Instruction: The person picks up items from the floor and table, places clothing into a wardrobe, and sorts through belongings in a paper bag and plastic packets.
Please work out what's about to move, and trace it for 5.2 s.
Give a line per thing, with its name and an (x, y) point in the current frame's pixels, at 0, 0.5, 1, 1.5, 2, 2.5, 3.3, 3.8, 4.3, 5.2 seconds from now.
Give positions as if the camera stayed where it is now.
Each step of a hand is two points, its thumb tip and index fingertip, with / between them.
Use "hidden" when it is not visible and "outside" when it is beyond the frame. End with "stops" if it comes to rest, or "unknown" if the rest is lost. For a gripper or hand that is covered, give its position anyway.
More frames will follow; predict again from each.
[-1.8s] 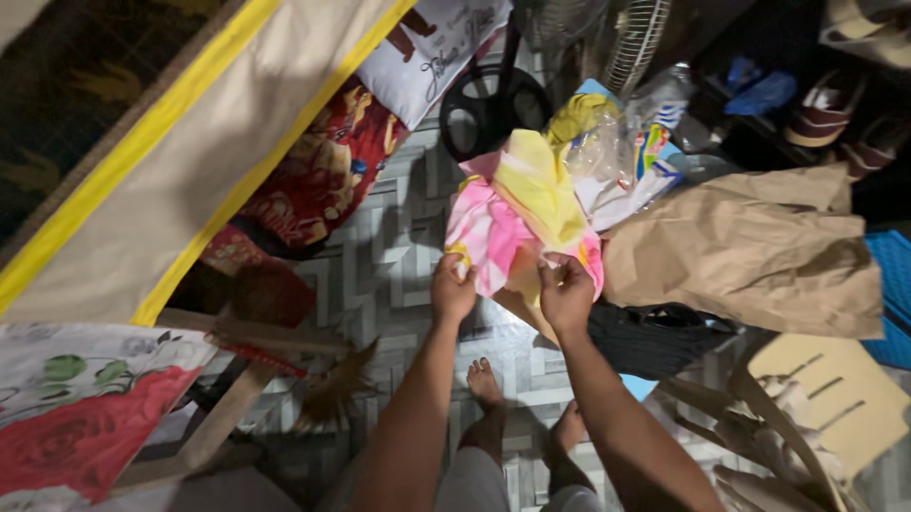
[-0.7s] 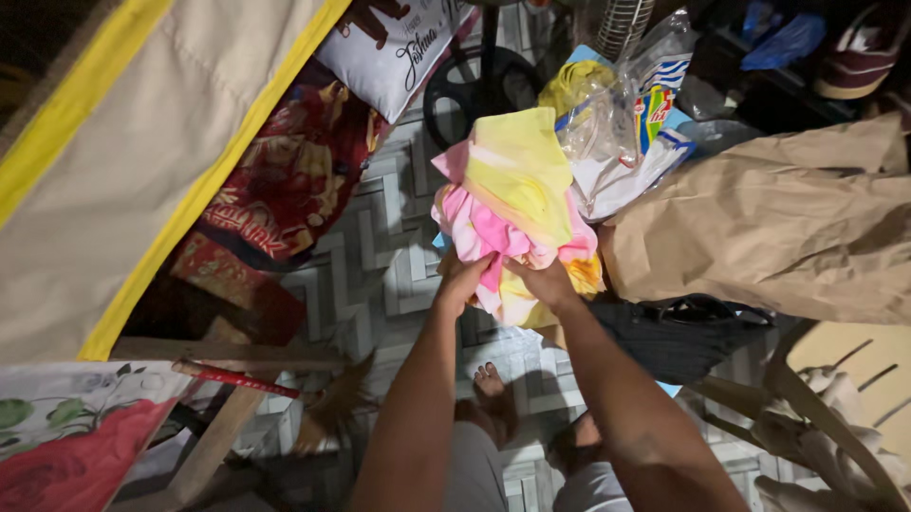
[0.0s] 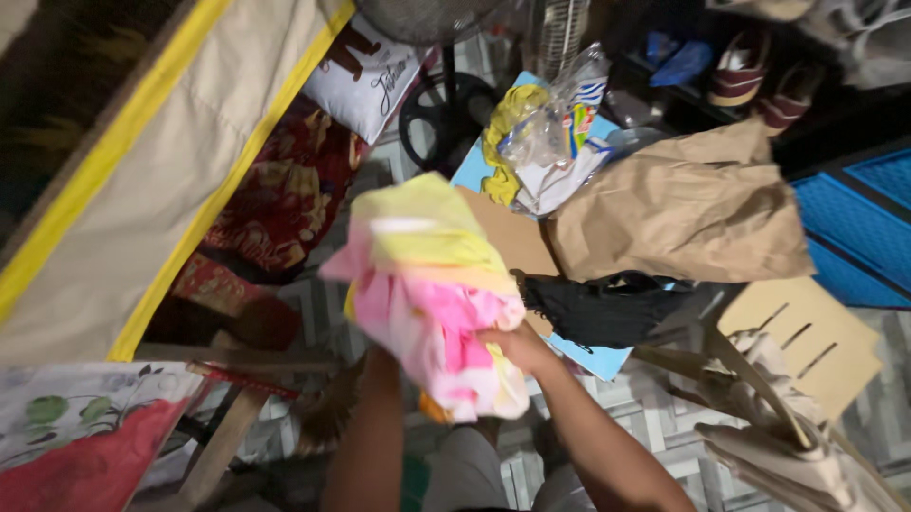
pink and yellow cloth: (431, 296) (541, 369) (835, 436) outside outside outside outside outside outside outside
left hand: (386, 282)/(409, 271) (511, 328)/(527, 320) (838, 382)/(835, 370) outside outside outside outside outside outside outside
right hand: (477, 333)/(475, 306) (606, 420)/(590, 386) outside outside outside outside outside outside outside outside

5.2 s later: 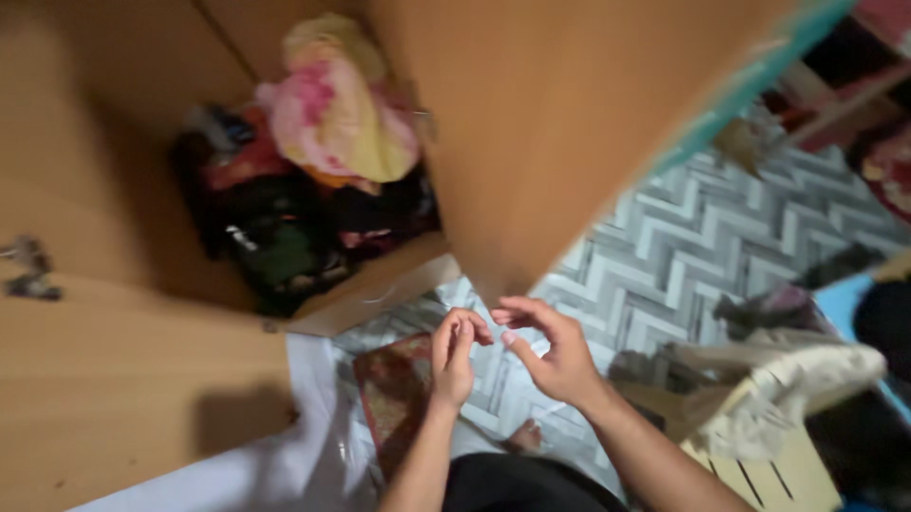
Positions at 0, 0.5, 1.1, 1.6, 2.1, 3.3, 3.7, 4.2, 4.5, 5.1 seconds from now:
wooden wardrobe door: (128, 398) (176, 392) (138, 395) outside (93, 233) outside outside outside outside hidden
wooden wardrobe door: (569, 114) (511, 132) (481, 143) (408, 155) (355, 117) outside outside outside outside hidden
left hand: (464, 324)/(478, 333) (193, 428)/(192, 430) (125, 458)/(101, 479) (261, 334)/(233, 355) (279, 281)/(270, 281) (290, 225)/(274, 224) (366, 232)/(351, 231) (593, 295)/(590, 290) (662, 302)/(658, 298) (784, 250)/(783, 248)
right hand: (503, 337)/(502, 301) (542, 286)/(541, 252) (507, 299)/(505, 268) (420, 313)/(432, 291) (336, 275)/(349, 259) (303, 221)/(314, 203) (379, 224)/(384, 201) (614, 290)/(621, 279) (701, 289)/(709, 283) (830, 269)/(837, 272)

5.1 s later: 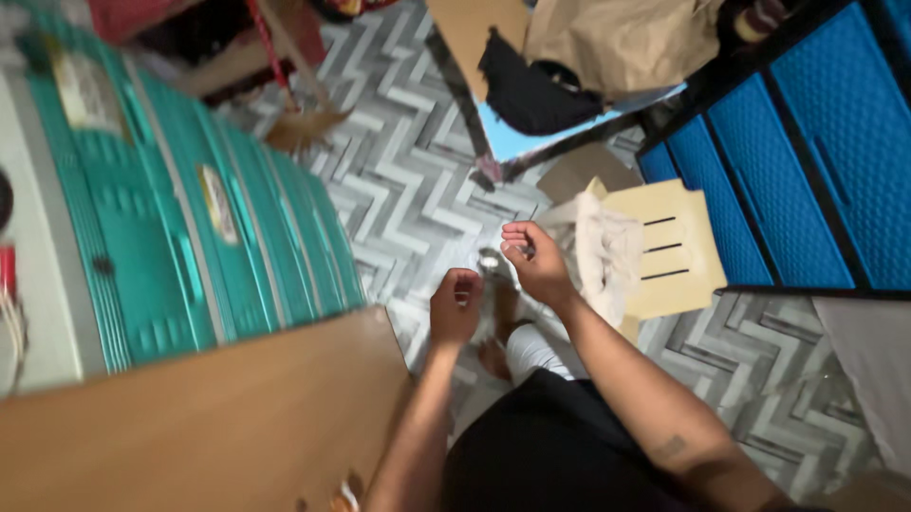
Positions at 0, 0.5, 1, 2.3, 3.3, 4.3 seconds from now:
black waist bag: (534, 97) (534, 97) (534, 97) (530, 102) (844, 166) outside
black sunglasses: (558, 74) (558, 74) (559, 75) (555, 125) outside outside
left hand: (479, 281)/(475, 278) (468, 158)/(465, 156) (498, 97)/(494, 91) (514, 94)/(510, 92) (884, 84)/(889, 60) outside
right hand: (504, 247)/(505, 232) (513, 132)/(520, 123) (544, 83)/(556, 69) (549, 129)/(549, 128) (892, 340)/(910, 326) outside

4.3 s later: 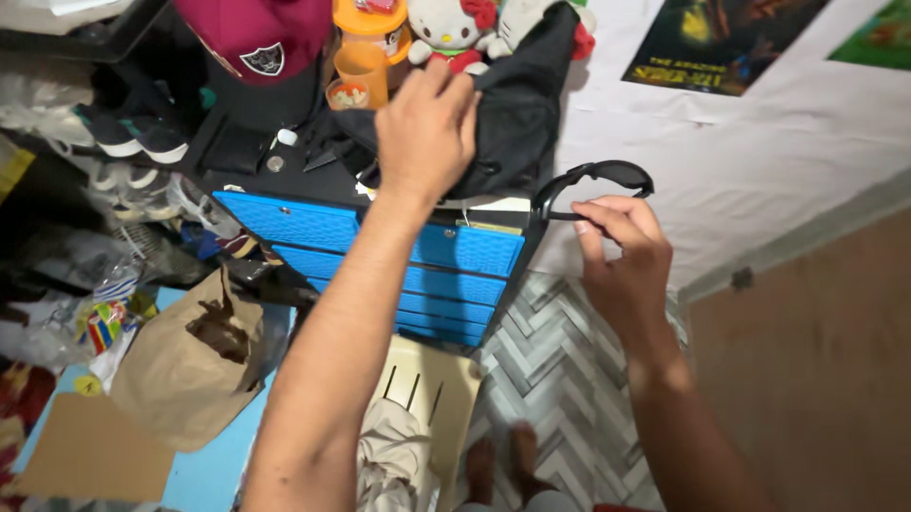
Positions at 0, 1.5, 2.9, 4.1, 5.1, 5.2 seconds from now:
black sunglasses: (595, 185) (521, 57) (434, 91) hidden hidden hidden
brown paper bag: (188, 363) (188, 363) (188, 363) (188, 363) (169, 346) (160, 348)
left hand: (476, 97)/(463, 93) (484, 92)/(440, 47) (421, 144)/(412, 128) outside (131, 404)/(125, 395) (109, 393)/(101, 386)
right hand: (582, 221)/(577, 205) (537, 67)/(519, 63) (461, 76)/(438, 69) (206, 452)/(208, 421) (135, 386)/(136, 365) (115, 408)/(112, 386)

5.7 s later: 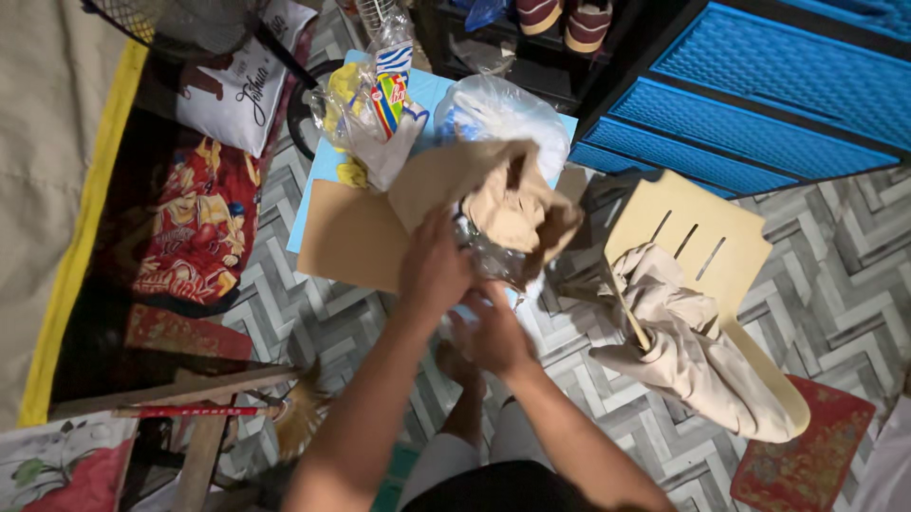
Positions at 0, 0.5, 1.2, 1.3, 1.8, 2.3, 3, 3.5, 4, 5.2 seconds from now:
brown paper bag: (484, 206) (482, 242) (442, 249) (435, 250) (432, 235) (429, 223) (415, 229) (425, 218) (442, 218) (440, 254)
white plastic bag: (501, 117) (501, 117) (501, 117) (494, 114) (500, 126) (493, 134) (519, 146) stops
left hand: (468, 255)/(448, 208) (443, 313)/(413, 275) (388, 307)/(370, 286) (390, 300)/(368, 280) (378, 256)/(350, 237) (378, 260)/(344, 201) (361, 272)/(339, 211) (429, 265)/(401, 214) (423, 198)/(380, 168) (434, 283)/(427, 255)
right hand: (457, 317)/(456, 293) (510, 299)/(514, 290) (531, 158)/(546, 140) (519, 152)/(533, 128) (497, 155)/(510, 123) (515, 133)/(525, 119) (504, 201)/(519, 168) (450, 225)/(438, 204) (455, 254)/(437, 223) (689, 342)/(682, 323)

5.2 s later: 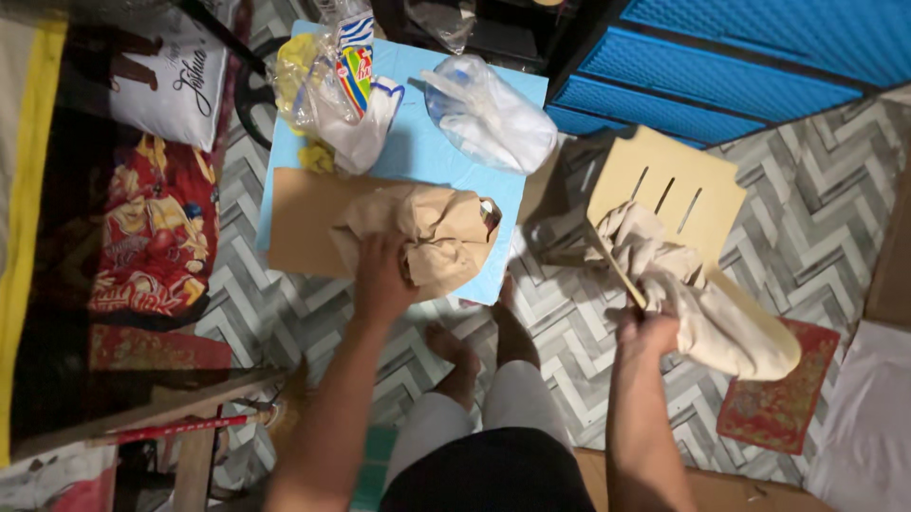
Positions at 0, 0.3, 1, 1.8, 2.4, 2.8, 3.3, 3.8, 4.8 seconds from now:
brown paper bag: (420, 235) (416, 241) (428, 240) (436, 243) (437, 247) (479, 244) (605, 240) (653, 282) (695, 207)
cream plastic chair with draped cloth: (669, 249) (696, 268) (672, 295) (711, 279) (672, 236) (667, 198) (660, 213) (647, 226) (635, 143)
left hand: (417, 266)/(407, 238) (408, 267)/(404, 240) (421, 272)/(412, 241) (432, 272)/(418, 237) (425, 277)/(417, 241) (448, 279)/(450, 245) (562, 273)/(577, 244) (612, 321)/(640, 281) (674, 243)/(695, 204)
right hand: (676, 296)/(668, 277) (740, 344)/(732, 321) (697, 387)/(697, 372) (819, 370)/(810, 371) (837, 255)/(820, 242) (814, 145)/(806, 123) (775, 192)/(768, 178) (773, 185)/(763, 171) (775, 79)/(792, 53)

